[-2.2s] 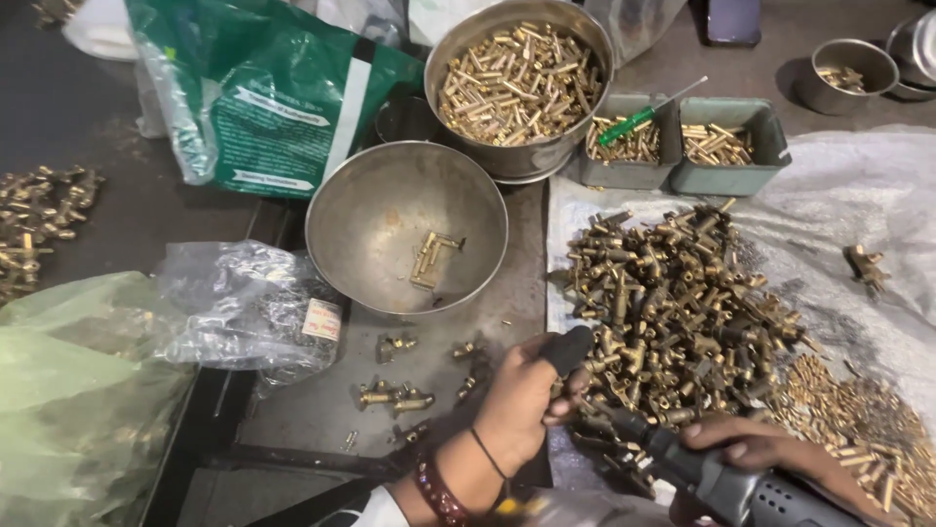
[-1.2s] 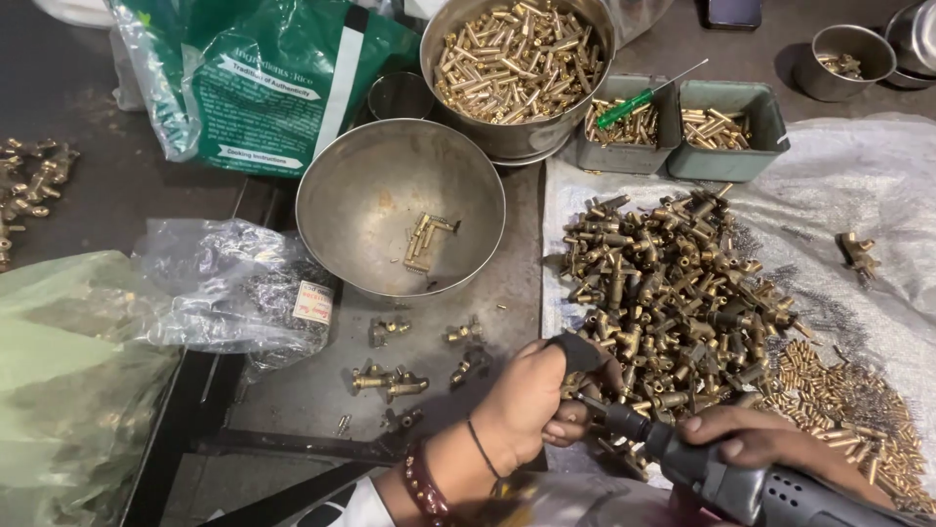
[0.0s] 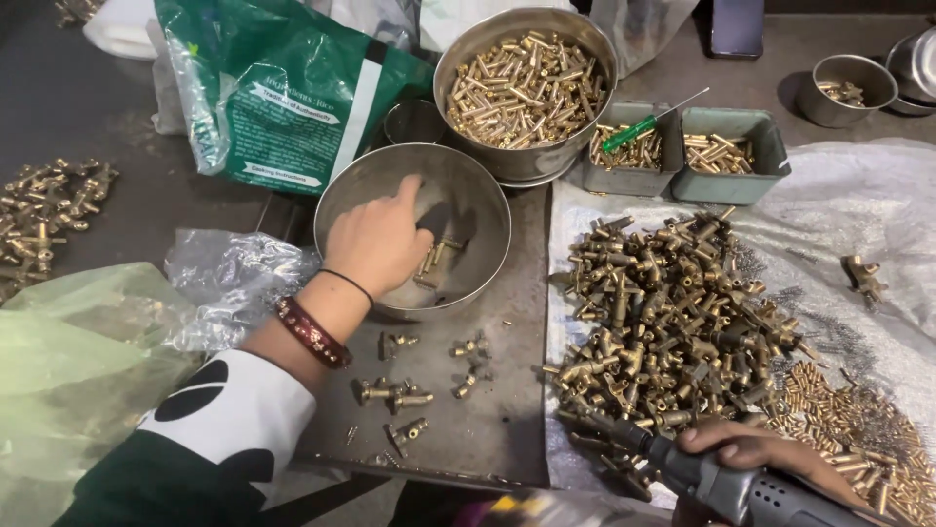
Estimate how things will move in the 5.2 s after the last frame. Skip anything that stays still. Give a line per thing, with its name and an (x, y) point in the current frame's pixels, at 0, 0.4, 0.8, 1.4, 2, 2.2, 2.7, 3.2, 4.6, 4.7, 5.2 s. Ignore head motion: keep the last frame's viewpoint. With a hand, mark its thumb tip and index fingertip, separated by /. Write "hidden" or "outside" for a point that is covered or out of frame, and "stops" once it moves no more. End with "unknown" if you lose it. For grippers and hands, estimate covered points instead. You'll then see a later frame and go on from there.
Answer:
black and grey electric screwdriver: (746, 493) (732, 488) (726, 481) (722, 473) (749, 473) (762, 490) (767, 485) (771, 478) (738, 480) (746, 478) (746, 467)
brass valve fitting: hidden hidden hidden hidden (561, 351) (565, 377) (574, 373) (551, 347) (587, 373) (589, 373) (575, 378)
left hand: (421, 232)/(414, 182) (412, 239)/(394, 242) (415, 200)/(424, 227) (549, 372)/(566, 347) (573, 326)/(588, 330) (585, 327)/(594, 354) (570, 321)/(600, 321) (550, 301)/(568, 317) (580, 339)/(602, 333) (582, 340)/(604, 335) (576, 339)/(600, 341)
right hand: (739, 503)/(726, 453) (701, 506)/(717, 446) (692, 495)/(711, 440) (698, 497)/(721, 437) (731, 493)/(761, 431) (709, 501)/(737, 440) (712, 493)/(747, 435) (718, 493)/(747, 433) (692, 489)/(710, 429) (696, 494)/(710, 431) (702, 490)/(723, 424)

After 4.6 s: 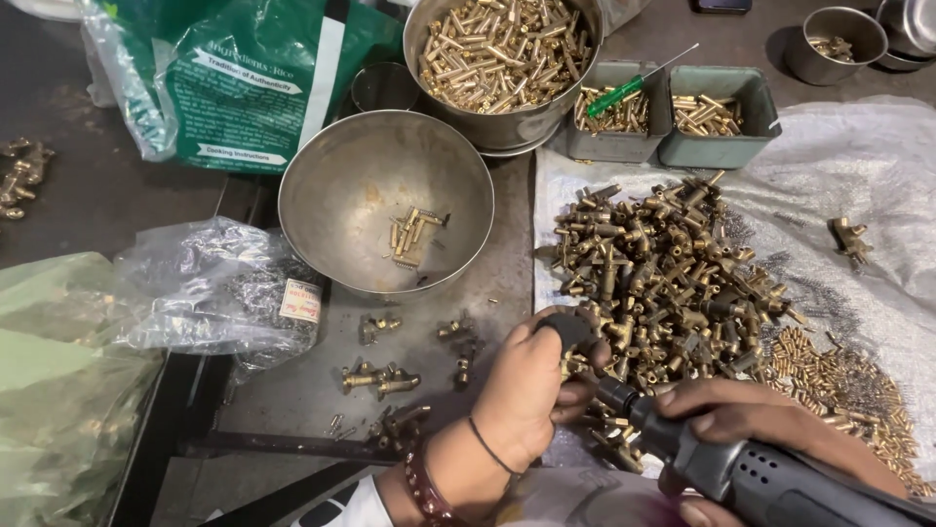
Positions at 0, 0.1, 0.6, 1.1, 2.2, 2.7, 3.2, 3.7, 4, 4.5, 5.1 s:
black and grey electric screwdriver: (731, 471) (739, 469) (738, 456) (751, 463) (684, 470) (662, 490) (687, 475) (742, 467) (758, 476) (738, 471) (673, 520)
brass valve fitting: (573, 363) (575, 363) (560, 369) (533, 345) hidden hidden hidden (411, 402) stops
brass valve fitting: hidden hidden hidden hidden hidden hidden (537, 340) (542, 352) (565, 370) (577, 372) (579, 382)
left hand: (565, 327)/(587, 320) (567, 328)/(589, 322) (561, 326)/(586, 328) (531, 309)/(539, 290) (429, 231)/(434, 211) (525, 348)/(533, 341) (523, 309)/(538, 297) (541, 298)/(571, 313) (567, 319)/(596, 324) (568, 335)/(587, 325) (579, 351)/(607, 346)
right hand: (683, 481)/(702, 420) (688, 486)/(702, 422) (693, 480)/(714, 412) (698, 482)/(725, 413) (650, 481)/(668, 424) (689, 502)/(652, 454) (649, 494)/(669, 435) (693, 481)/(727, 421) (703, 488)/(737, 425) (691, 489)/(723, 424) outside/(657, 492)

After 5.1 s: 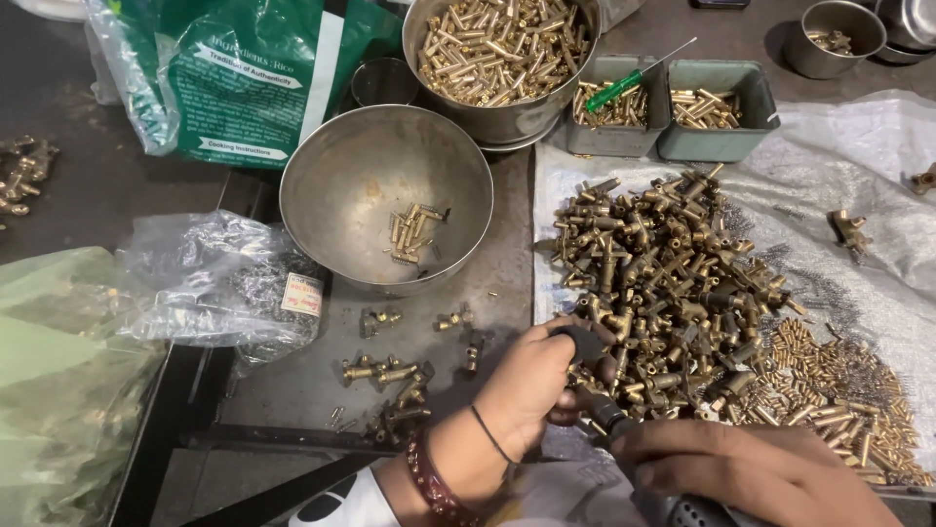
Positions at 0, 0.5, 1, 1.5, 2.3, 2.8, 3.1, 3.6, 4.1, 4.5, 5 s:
black and grey electric screwdriver: (673, 505) (696, 490) (686, 497) stops
brass valve fitting: (579, 375) (545, 342) (555, 350) (549, 337) (608, 385) (631, 355) (633, 369) (629, 372) (640, 386) (641, 374) (636, 370)
left hand: (578, 344)/(606, 339) (528, 289)/(559, 302) (536, 273)/(583, 290) (545, 284)/(574, 290) (604, 330)/(631, 316) (582, 386)/(623, 309) (577, 398)/(632, 327) (581, 406)/(618, 346) (609, 373)/(615, 391) (605, 368)/(631, 362) (606, 396)/(640, 339)
right hand: (700, 512)/(657, 478) (699, 496)/(660, 446) (680, 407)/(635, 355) (690, 435)/(662, 389) (631, 389)/(627, 372) (692, 364)/(670, 375) (676, 383)/(664, 401) (683, 399)/(665, 394) (672, 403)/(670, 381) (669, 395)/(667, 380) (689, 378)/(677, 395)

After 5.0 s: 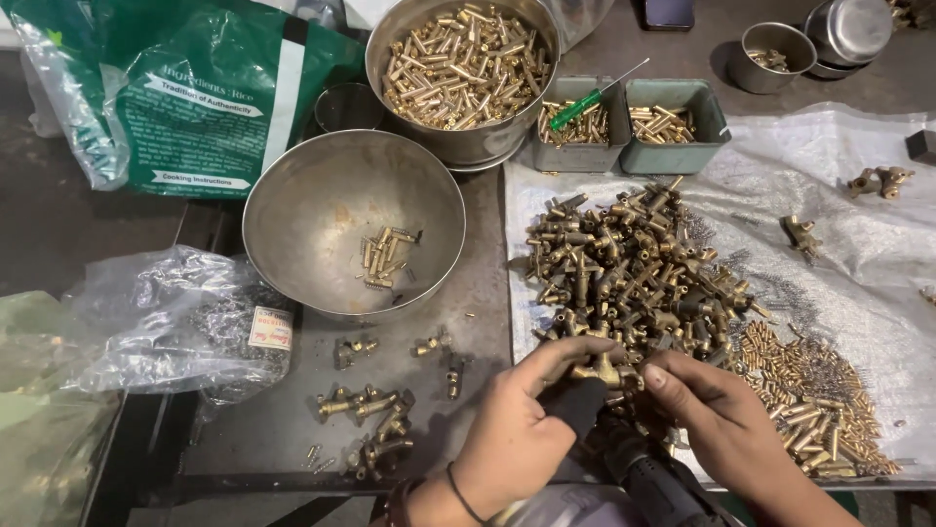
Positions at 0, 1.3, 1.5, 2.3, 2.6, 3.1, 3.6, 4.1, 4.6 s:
black and grey electric screwdriver: (670, 498) (670, 498) (670, 498) (670, 498) (670, 498) (670, 498) (647, 462) (652, 458) (649, 471)
brass valve fitting: (605, 375) (616, 386) (619, 385) (614, 378) (613, 380) (836, 203) hidden hidden hidden
left hand: (580, 403)/(609, 344) (562, 407)/(590, 383) (576, 400)/(601, 384) (573, 415)/(614, 330) (580, 424)/(588, 300) (590, 414)/(598, 338) (581, 464)/(624, 404) (585, 463)/(619, 404) (591, 414)/(607, 385)
right hand: (654, 378)/(644, 396) (642, 405)/(631, 385) (640, 400)/(633, 382) (652, 372)/(638, 395) (644, 380)/(614, 378) (851, 230)/(816, 253) (872, 236)/(859, 252) (727, 348)/(710, 318) (672, 476)/(637, 433)

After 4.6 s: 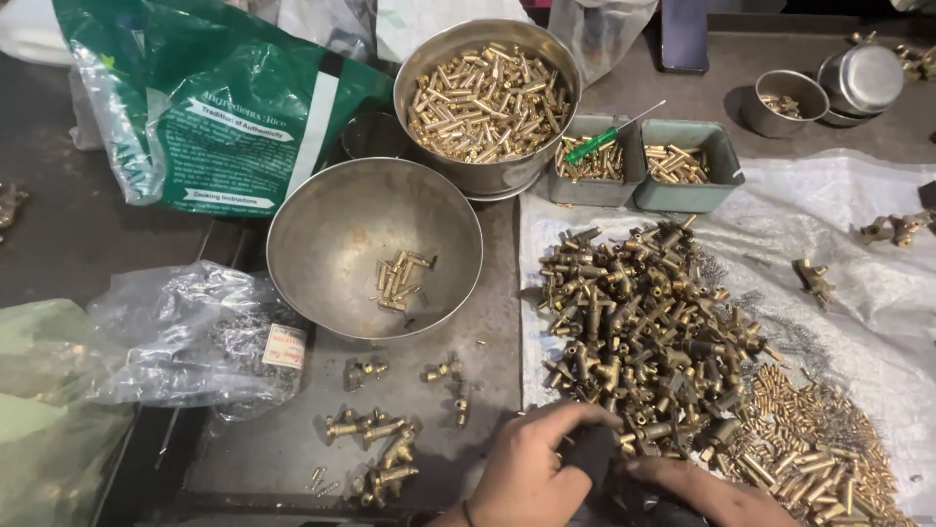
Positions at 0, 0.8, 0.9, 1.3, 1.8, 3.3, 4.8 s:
black and grey electric screwdriver: (651, 509) (798, 478) (797, 471) (786, 520) outside (769, 522) outside
left hand: (593, 448)/(611, 419) (643, 503)/(656, 468) (648, 501)/(660, 462) (603, 480)/(656, 428) (534, 310)/(555, 275) (569, 346)/(603, 354) (570, 354)/(599, 365)
right hand: (674, 514)/(639, 467) (810, 499)/(764, 387) (823, 492)/(760, 384) (813, 488)/(766, 468) (688, 507)/(652, 501) outside/(738, 457) (798, 519)/(739, 487)

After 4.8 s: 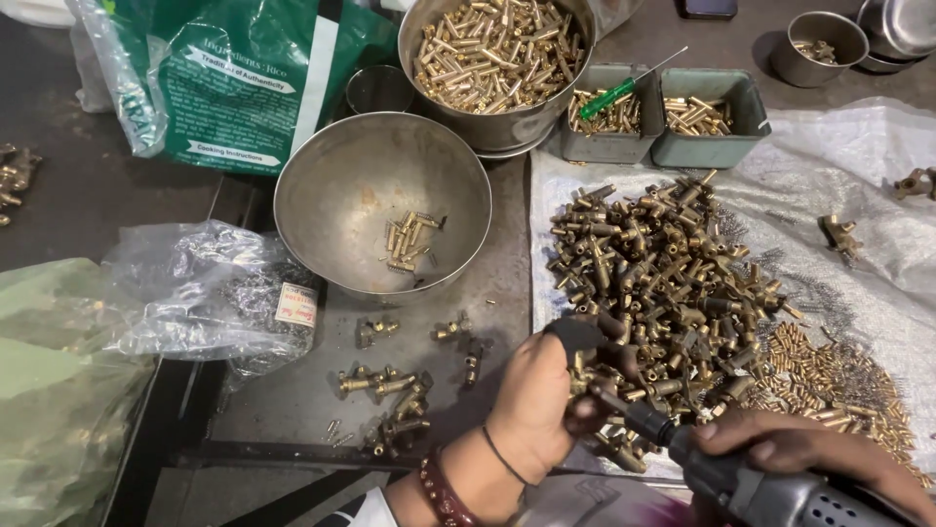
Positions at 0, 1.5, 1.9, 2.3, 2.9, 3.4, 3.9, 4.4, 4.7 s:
black and grey electric screwdriver: (797, 505) (756, 487) (758, 390) (766, 395) (768, 397) (748, 407) (764, 403) (722, 454) (674, 469)
brass valve fitting: (582, 375) (589, 369) (582, 348) (577, 333) (573, 333) (573, 331) (564, 336) (438, 215) (378, 177)
left hand: (587, 320)/(617, 331) (583, 329)/(616, 349) (565, 305)/(597, 317) (556, 290)/(592, 297) (551, 292)/(589, 294) (552, 294)/(586, 294) (548, 291)/(584, 306) (434, 185)/(433, 146) (393, 177)/(387, 128)
right hand: (825, 488)/(763, 455) (695, 485)/(719, 419) (705, 411)/(729, 353) (703, 410)/(736, 356) (708, 411)/(738, 359) (686, 421)/(720, 362) (699, 418)/(737, 362) (677, 471)/(694, 409) (682, 491)/(657, 435)

